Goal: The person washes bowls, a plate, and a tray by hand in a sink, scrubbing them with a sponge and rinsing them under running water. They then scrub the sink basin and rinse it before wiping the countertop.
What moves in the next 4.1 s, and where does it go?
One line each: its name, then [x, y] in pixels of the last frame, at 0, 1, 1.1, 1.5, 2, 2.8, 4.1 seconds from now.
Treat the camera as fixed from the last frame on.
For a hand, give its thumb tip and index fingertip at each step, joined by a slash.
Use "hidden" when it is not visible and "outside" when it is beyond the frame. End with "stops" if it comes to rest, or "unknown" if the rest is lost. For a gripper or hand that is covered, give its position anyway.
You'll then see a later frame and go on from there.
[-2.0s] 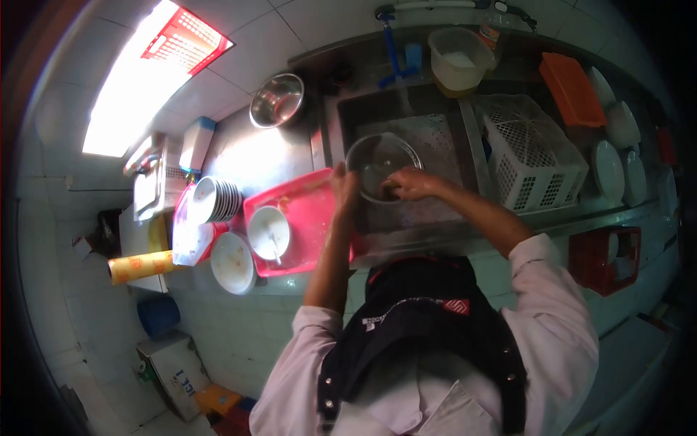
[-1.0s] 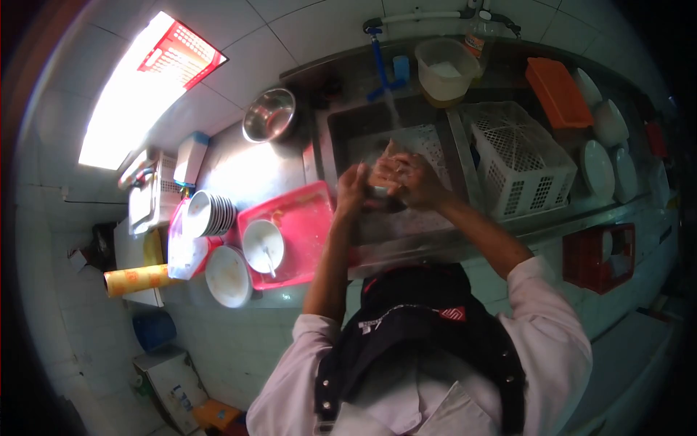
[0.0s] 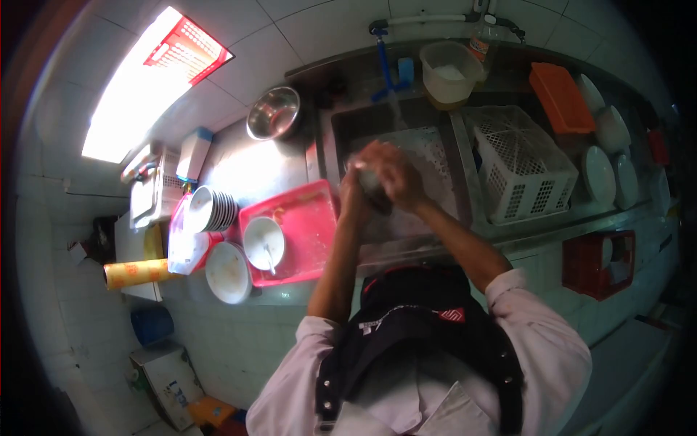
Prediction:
small steel bowl: [372, 183] [368, 177] [370, 162] [370, 158] [391, 193] [385, 155] [385, 155]
brownish scouring cloth: [372, 155] [364, 155] [369, 177] [403, 126] [383, 165] [436, 203] [384, 165]
metal spoon: [269, 258] [269, 258] [269, 258] [269, 258] [269, 258] [255, 249] [374, 186]
left hand: [349, 160]/[366, 155] [345, 161]/[366, 152] [334, 161]/[361, 148] [328, 159]/[349, 146] [369, 157]/[377, 159] [256, 252]/[245, 257] [373, 191]/[376, 194]
right hand: [381, 165]/[372, 149] [374, 171]/[361, 153] [376, 190]/[361, 171] [422, 134]/[400, 123] [389, 169]/[388, 163] [444, 187]/[434, 189] [399, 176]/[377, 167]

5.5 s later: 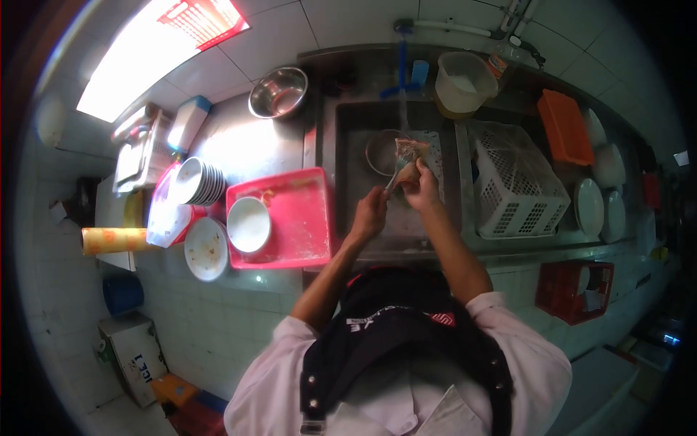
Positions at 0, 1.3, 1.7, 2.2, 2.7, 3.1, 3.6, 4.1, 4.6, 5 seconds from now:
brownish scouring cloth: [409, 158] [399, 177] [417, 214] [425, 206] [444, 212] [454, 217] [449, 197] [414, 153] [396, 157] [387, 164]
white ceramic bowl: [248, 225] [248, 225] [246, 225] [253, 220] [379, 158] [414, 130] [417, 135] [414, 153] [404, 157] [398, 155]
left hand: [386, 190]/[386, 193] [387, 194]/[386, 197] [255, 232]/[245, 244] [255, 238]/[245, 230] [359, 157]/[363, 157] [398, 116]/[395, 121] [406, 125]/[404, 122] [402, 140]/[402, 142] [385, 148]/[383, 140] [380, 145]/[382, 140]
right hand: [417, 156]/[407, 150] [401, 171]/[398, 176] [415, 204]/[415, 207] [426, 201]/[426, 201] [445, 208]/[441, 206] [457, 213]/[453, 210] [456, 187]/[451, 184] [417, 154]/[420, 145] [402, 148]/[404, 141] [387, 156]/[387, 149]

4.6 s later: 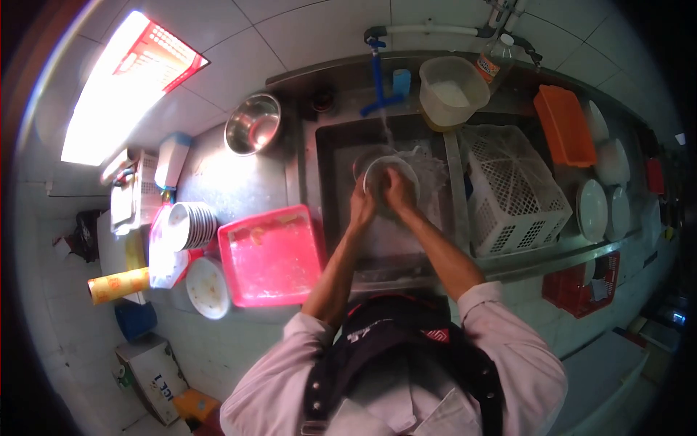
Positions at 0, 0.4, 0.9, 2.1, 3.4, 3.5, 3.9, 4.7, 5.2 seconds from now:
brownish scouring cloth: [381, 185] [371, 197] [373, 180] [354, 206] [383, 190] [381, 193] [375, 199] [368, 201] [379, 251]
white ceramic bowl: [391, 183] [384, 182] [387, 200] [374, 203] [370, 222] [367, 222] [369, 226] [362, 222] [362, 258]
left hand: [368, 179]/[367, 168] [363, 177]/[365, 169] [366, 200]/[359, 180] [353, 203]/[352, 182] [344, 219]/[348, 200] [340, 219]/[344, 201] [342, 212]/[348, 198] [342, 217]/[341, 201] [350, 240]/[352, 228]
right hand: [387, 175]/[388, 166] [371, 189]/[371, 180] [370, 175]/[375, 168] [354, 198]/[349, 190] [385, 189]/[387, 185] [381, 192]/[383, 187] [370, 194]/[370, 184] [380, 204]/[373, 197] [385, 249]/[380, 240]

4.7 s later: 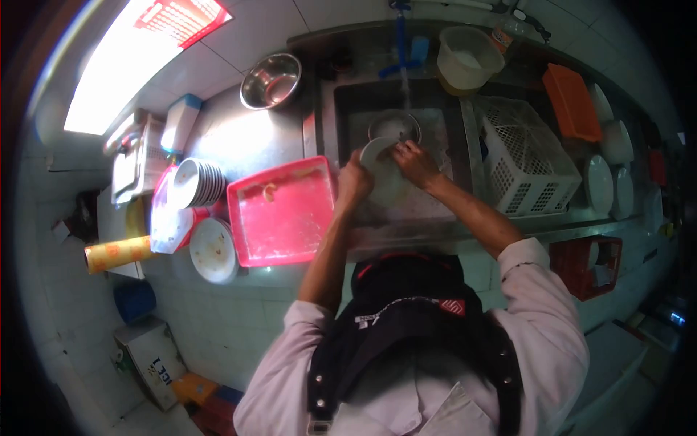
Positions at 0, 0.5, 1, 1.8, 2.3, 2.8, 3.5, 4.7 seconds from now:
brownish scouring cloth: [390, 152] [399, 204] [403, 223] [415, 230] [417, 234] [423, 215] [428, 213] [413, 224]
white ceramic bowl: [383, 171] [382, 210] [391, 223] [404, 231] [407, 232] [406, 234] [406, 235] [396, 224]
left hand: [364, 165]/[363, 150] [370, 191]/[372, 180] [381, 205]/[388, 190] [406, 200]/[406, 197] [410, 199]/[410, 196] [410, 198]/[409, 194] [409, 198]/[408, 194] [374, 220]/[374, 203]
right hand: [402, 155]/[394, 148] [405, 201]/[400, 192] [408, 226]/[401, 217] [424, 232]/[417, 223] [424, 231]/[418, 220] [430, 234]/[425, 230] [431, 218]/[428, 214] [422, 224]/[416, 220]

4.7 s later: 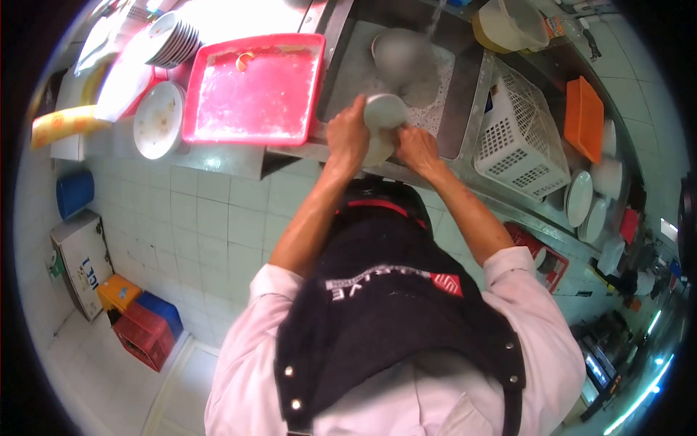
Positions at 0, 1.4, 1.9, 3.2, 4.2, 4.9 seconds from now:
brownish scouring cloth: [394, 138] [390, 66] [362, 96] [307, 87] [298, 77] [306, 109]
white ceramic bowl: [380, 128] [369, 48] [341, 79] [292, 99] stops
left hand: [356, 114]/[364, 97] [347, 32]/[352, 25] [315, 72]/[319, 59] [271, 87]/[270, 82] [275, 79]/[275, 81] [272, 84]/[271, 84]
right hand: [405, 142]/[399, 136] [391, 55]/[397, 53] [362, 88]/[367, 83] [317, 87]/[307, 85] [307, 79]/[301, 77] [307, 98]/[300, 99]

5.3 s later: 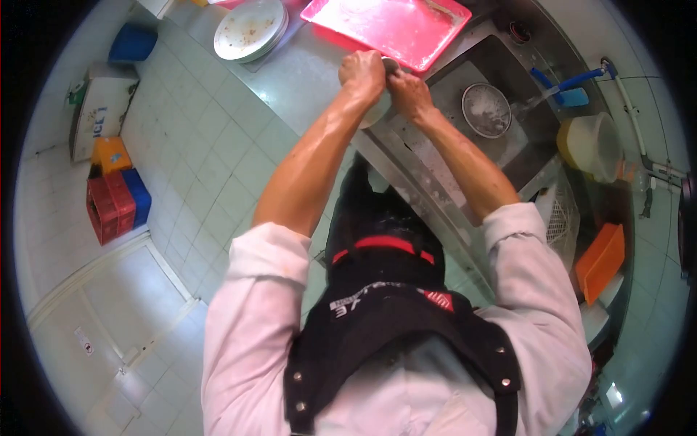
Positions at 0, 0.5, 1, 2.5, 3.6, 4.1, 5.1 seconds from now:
brownish scouring cloth: [391, 74] [386, 83] [390, 92] [383, 106] [382, 108] [390, 92] [393, 103]
left hand: [373, 66]/[372, 66] [365, 68]/[364, 67] [368, 72]/[365, 71] [359, 76]/[361, 73] [352, 84]/[352, 65] stops
right hand: [394, 88]/[391, 84] [392, 90]/[387, 84] [395, 95]/[387, 90] [386, 112]/[381, 104] [389, 111]/[384, 109] [395, 95]/[391, 92] [403, 106]/[397, 101]

